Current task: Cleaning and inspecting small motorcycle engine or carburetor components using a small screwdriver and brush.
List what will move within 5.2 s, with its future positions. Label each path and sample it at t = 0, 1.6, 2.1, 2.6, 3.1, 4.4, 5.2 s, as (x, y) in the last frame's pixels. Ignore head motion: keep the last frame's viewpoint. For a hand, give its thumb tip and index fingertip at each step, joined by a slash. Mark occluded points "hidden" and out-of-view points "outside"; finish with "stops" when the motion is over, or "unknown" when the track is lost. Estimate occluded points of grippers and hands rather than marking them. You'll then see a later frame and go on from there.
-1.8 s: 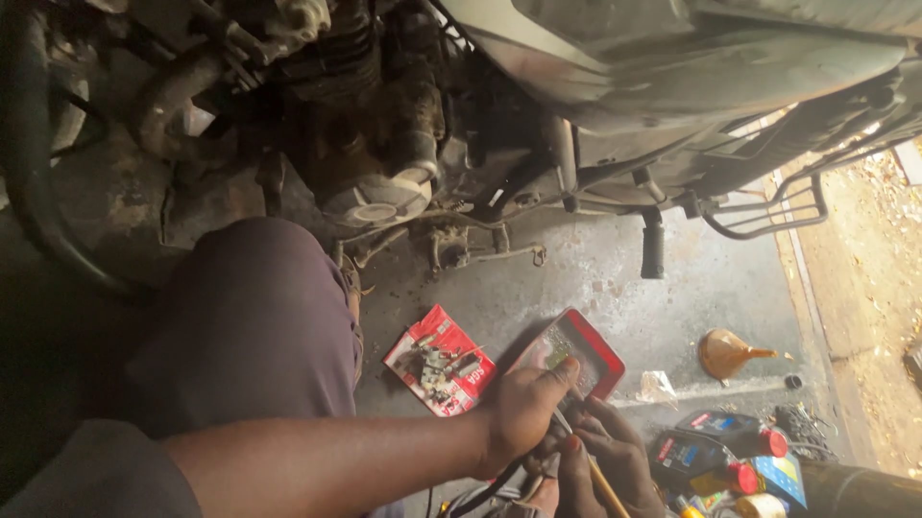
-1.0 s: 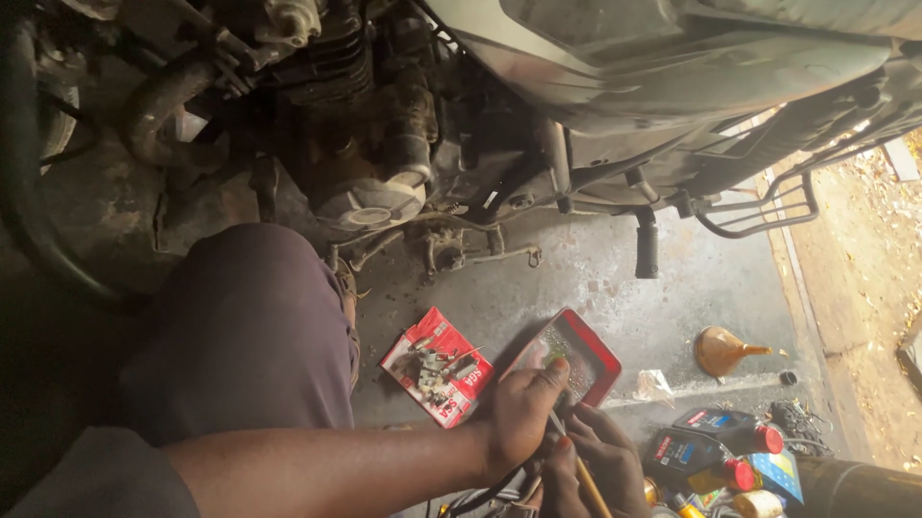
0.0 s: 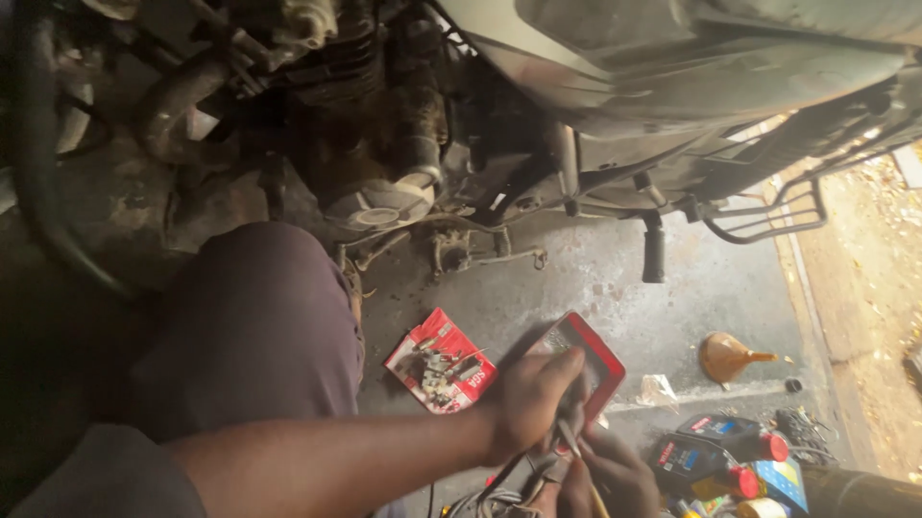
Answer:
green-handled screwdriver: (595, 495) (564, 376) (553, 381) (609, 408) (578, 394) (580, 392) (594, 404)
black cable with small switch: (504, 476) (557, 401) (543, 401) hidden hidden hidden hidden
left hand: (575, 353)/(580, 400) (588, 325)/(605, 361) (582, 317)/(602, 350) (595, 428)/(601, 440) (575, 413)/(571, 429) (569, 408)/(571, 424) (578, 420)/(594, 427)
right hand: (577, 457)/(578, 432) (568, 426)/(531, 426) (451, 481)/(457, 473) (618, 502)/(620, 485) (572, 454)/(576, 432) (558, 458)/(565, 438) (574, 457)/(583, 443)

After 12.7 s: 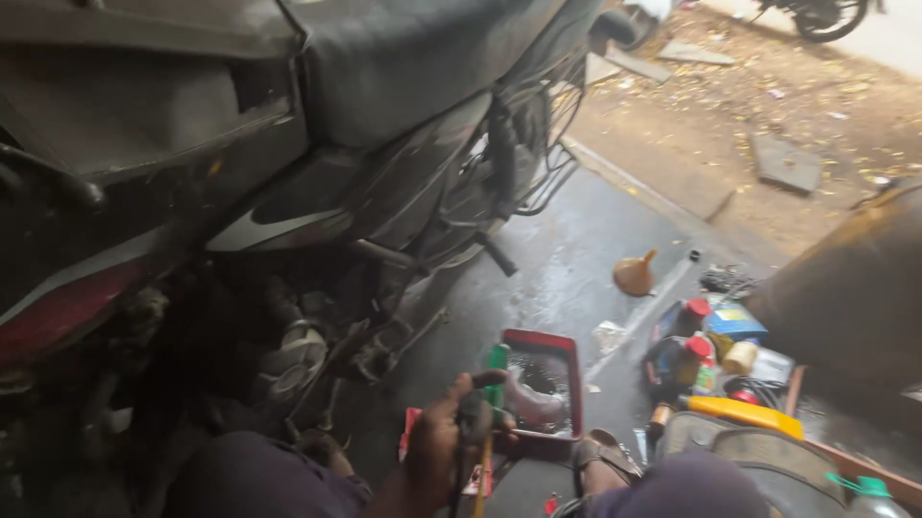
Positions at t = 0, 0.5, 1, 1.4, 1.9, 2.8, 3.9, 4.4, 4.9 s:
green-handled screwdriver: (491, 403) (517, 461) (536, 504) (540, 500) (537, 491) outside hidden (559, 495) (510, 499)
black cable with small switch: (470, 424) (470, 448) (478, 459) (483, 459) (491, 461) (498, 472) (501, 482) (479, 450) (482, 473)
left hand: (460, 375)/(499, 378) (450, 411)/(489, 415) (466, 424)/(492, 444) (474, 424)/(497, 448) (487, 427)/(506, 449) (505, 438)/(519, 459) (511, 450)/(522, 474) (470, 416)/(500, 438) (474, 435)/(500, 464)

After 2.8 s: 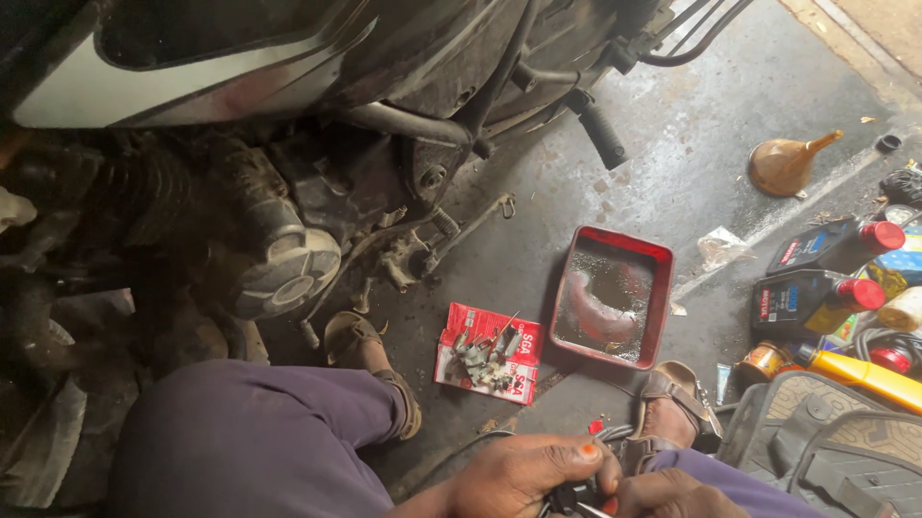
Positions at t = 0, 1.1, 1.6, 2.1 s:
green-handled screwdriver: (595, 511) hidden (640, 491) (570, 480)
black cable with small switch: (571, 496) (573, 510) (543, 447) (542, 466)
left hand: (585, 445)/(606, 482) (594, 467)/(607, 503) (534, 397)/(575, 434) (535, 415)/(567, 453)
right hand: outside outside/(620, 511) outside/(661, 490) (609, 500)/(566, 489)

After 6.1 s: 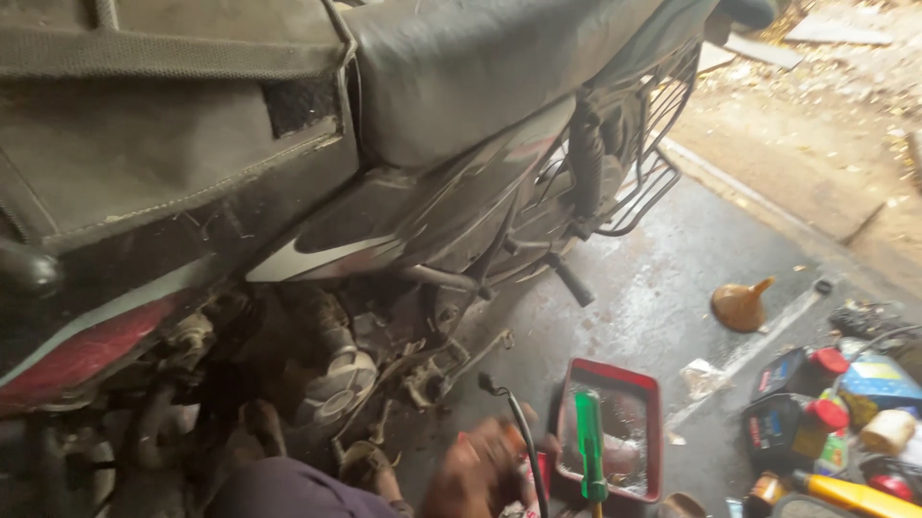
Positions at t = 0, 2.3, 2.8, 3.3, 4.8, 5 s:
green-handled screwdriver: hidden hidden hidden (592, 478) (663, 472) (641, 492)
black cable with small switch: hidden (536, 483) (510, 451) (506, 446) (549, 464) (561, 509)
left hand: (496, 435)/(523, 416) (525, 449)/(528, 446) (483, 398)/(492, 393) (465, 402)/(466, 377) (529, 471)/(523, 482) (544, 510)/outside

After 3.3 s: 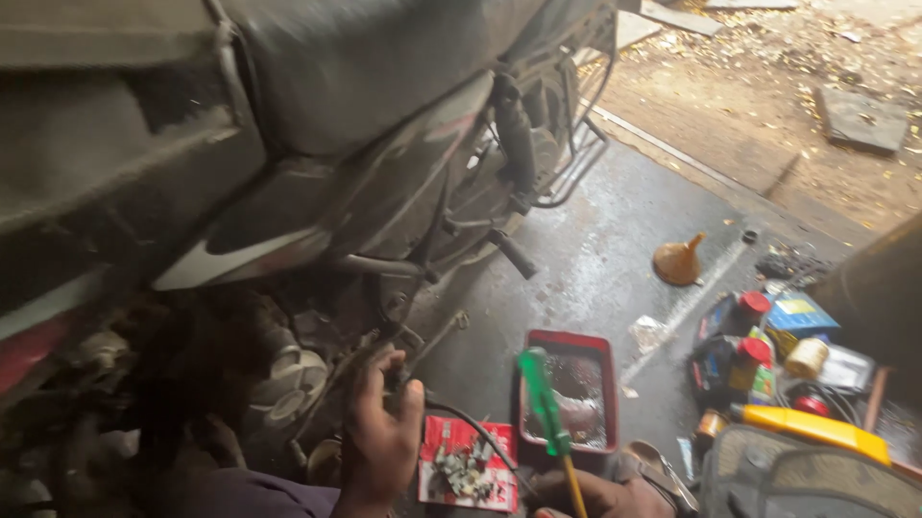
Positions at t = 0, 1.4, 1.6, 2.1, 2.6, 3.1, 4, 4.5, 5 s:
green-handled screwdriver: (556, 436) (618, 419) (597, 441) (606, 437) (587, 439) (575, 457) (588, 453) (593, 445) (581, 448)
black cable with small switch: (468, 420) (510, 430) (525, 470) (533, 482) (528, 487) stops
left hand: (417, 385)/(416, 361) (487, 440)/(485, 452) (506, 474)/(502, 486) (529, 483)/(519, 474) (520, 486)/(524, 470) (513, 495)/(516, 473) (502, 483)/(506, 477) (500, 474)/(511, 489) (499, 476)/(506, 489)
right hand: (541, 509)/(541, 487) (579, 458)/(576, 443) (560, 487)/(546, 452) (574, 476)/(554, 466) (548, 505)/(544, 488) (548, 508)/(537, 502) (556, 503)/(544, 494) (563, 500)/(549, 495) (556, 506)/(545, 501)

